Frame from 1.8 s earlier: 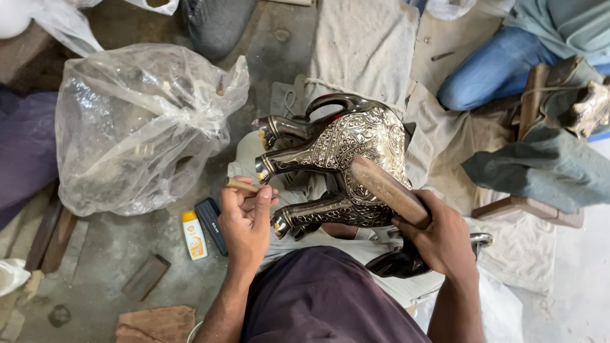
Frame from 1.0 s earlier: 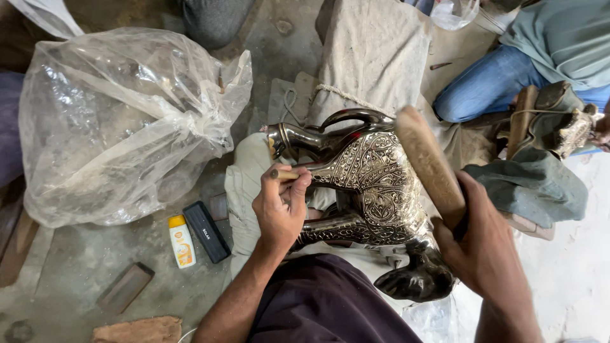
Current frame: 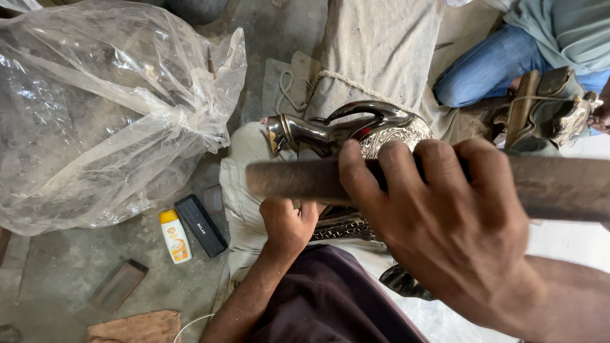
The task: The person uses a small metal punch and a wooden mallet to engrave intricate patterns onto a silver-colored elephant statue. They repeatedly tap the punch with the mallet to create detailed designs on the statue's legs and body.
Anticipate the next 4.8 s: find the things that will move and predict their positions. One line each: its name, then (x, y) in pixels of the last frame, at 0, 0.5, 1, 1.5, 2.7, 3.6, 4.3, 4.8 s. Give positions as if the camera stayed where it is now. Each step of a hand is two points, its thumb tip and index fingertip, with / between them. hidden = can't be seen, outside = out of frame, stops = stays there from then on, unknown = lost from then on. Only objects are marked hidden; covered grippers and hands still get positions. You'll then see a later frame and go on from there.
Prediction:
flat wooden mallet stick: (419, 181) (405, 167) (278, 185) (396, 166) (381, 166) (385, 168) (351, 170) (380, 176)
left hand: (311, 185)/(301, 191) (314, 184)/(301, 188) (321, 199)/(320, 195) (309, 192)/(306, 193) (312, 195)/(310, 192) (314, 192)/(313, 186) (322, 198)/(314, 186) (328, 195)/(318, 181)
right hand: (353, 173)/(352, 132) (356, 171)/(346, 134) (352, 166)/(336, 127) (353, 152)/(351, 136) (342, 156)/(349, 139) (338, 157)/(353, 143) (342, 164)/(348, 139) (357, 162)/(359, 148)

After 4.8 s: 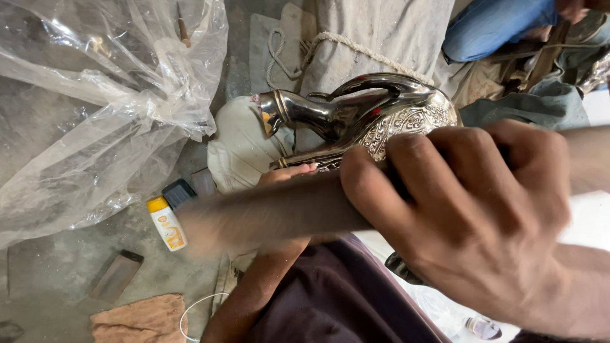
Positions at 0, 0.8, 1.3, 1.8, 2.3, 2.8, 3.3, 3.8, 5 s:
flat wooden mallet stick: (396, 192) (417, 167) (353, 173) (350, 167) (454, 205) (434, 180) (380, 186) (397, 187) (393, 202)
small metal punch: hidden hidden hidden hidden hidden (365, 157) (365, 164) (365, 171) hidden
left hand: (326, 192)/(314, 175) (306, 191)/(304, 185) (301, 197)/(296, 217) (307, 195)/(303, 209) (306, 184)/(301, 198) (355, 168)/(379, 146) (333, 170)/(367, 170) (350, 176)/(376, 161) (340, 175)/(354, 167)
right hand: (365, 173)/(368, 155) (374, 147)/(386, 124) (392, 159)/(391, 139) (390, 138)/(399, 119) (448, 204)/(442, 164) (413, 253)/(439, 223) (372, 252)/(410, 224) (373, 258)/(414, 223) (392, 269)/(423, 227)

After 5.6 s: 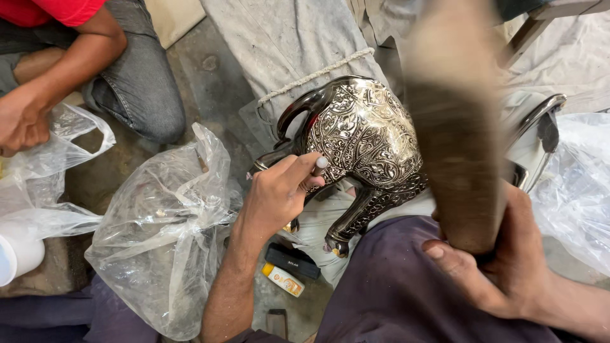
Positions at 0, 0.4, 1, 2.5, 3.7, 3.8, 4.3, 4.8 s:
flat wooden mallet stick: (457, 138) (430, 111) (399, 92) (435, 120) (387, 150) (371, 157) (310, 176) (288, 189)
small metal punch: (320, 165) (289, 168) (305, 163) (298, 168) (263, 214) (261, 219) hidden hidden
left hand: (314, 178)/(319, 156) (304, 173)/(293, 160) (311, 174)/(305, 154) (308, 176)/(300, 162) (279, 202)/(259, 205) (286, 204)/(262, 205) (287, 211)/(276, 204) (284, 214)/(279, 205)
right hand: (434, 241)/(468, 176) (438, 200)/(468, 140) (432, 125)/(429, 73) (465, 112)/(447, 84) (406, 138)/(354, 100) (375, 139)/(322, 129) (296, 169)/(252, 165) (274, 186)/(228, 164)

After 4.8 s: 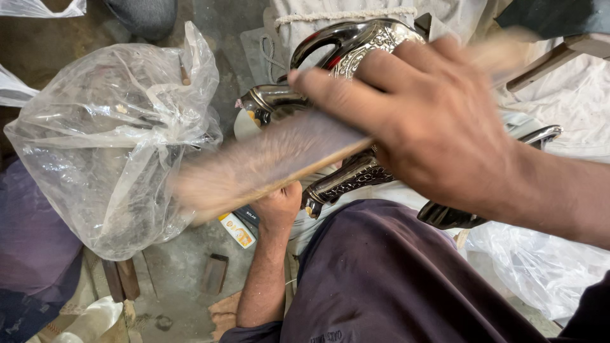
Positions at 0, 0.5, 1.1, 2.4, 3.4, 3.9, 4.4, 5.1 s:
flat wooden mallet stick: (348, 129) (404, 98) (385, 112) (376, 121) (435, 138) (400, 134) (382, 141) (409, 135)
right hand: (329, 121)/(291, 74) (368, 90)/(304, 65) (382, 101)/(334, 65) (399, 123)/(379, 57) (439, 129)/(422, 99) (435, 143)/(407, 82) (411, 132)/(414, 73) (440, 122)/(405, 96)

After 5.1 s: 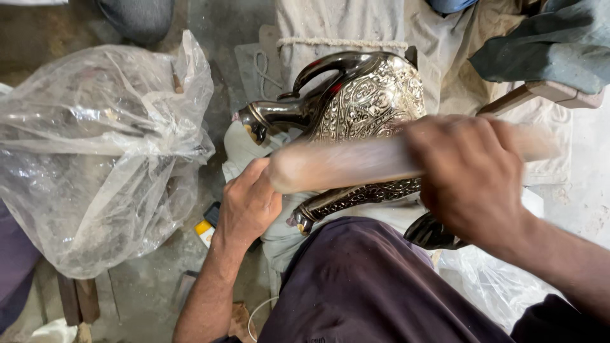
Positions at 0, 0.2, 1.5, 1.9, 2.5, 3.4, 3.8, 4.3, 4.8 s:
flat wooden mallet stick: (405, 157) (383, 151) (449, 124) (411, 164) (410, 153) (413, 163) (419, 167) (422, 163) (394, 226)
left hand: (277, 181)/(280, 160) (283, 176)/(285, 161) (297, 170)/(299, 147) (295, 166)/(302, 144) (295, 163)/(299, 143) (291, 169)/(311, 152) (285, 170)/(311, 152) (287, 168)/(313, 152) (305, 160)/(310, 143)
right hand: (433, 148)/(405, 121) (424, 160)/(430, 112) (431, 164)/(465, 113) (429, 173)/(429, 130) (435, 173)/(452, 128) (437, 174)/(434, 137) (442, 178)/(433, 139) (441, 174)/(438, 139) (439, 252)/(448, 189)

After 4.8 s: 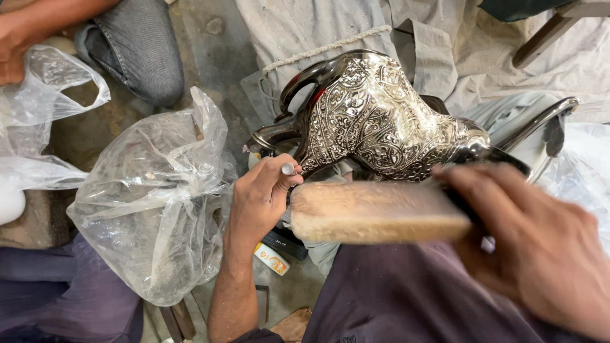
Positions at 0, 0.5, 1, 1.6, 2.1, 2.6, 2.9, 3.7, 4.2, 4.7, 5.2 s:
flat wooden mallet stick: (400, 212) (355, 156) (504, 140) (497, 105) (211, 186) (212, 214) (250, 159) (249, 194) (241, 192) (242, 228) (249, 197)
small metal punch: (289, 170) (260, 184) (232, 199) (243, 210) (247, 199) hidden hidden hidden hidden hidden hidden
left hand: (298, 171)/(294, 156) (299, 172)/(319, 151) (248, 195)/(231, 189) (256, 196)/(242, 201) (262, 189)/(251, 186) (276, 185)/(276, 184) (295, 181)/(295, 191) (289, 185)/(270, 186) (296, 180)/(289, 176) (305, 190)/(289, 190) (294, 179)/(285, 173)
right hand: (454, 228)/(446, 162) (354, 219)/(382, 163) (455, 209)/(479, 162) (470, 190)/(489, 132) (294, 161)/(227, 122) (214, 199)/(189, 193) (216, 204)/(194, 199) (232, 210)/(220, 195) (210, 212)/(203, 206) (229, 197)/(215, 200) (222, 199)/(213, 206)

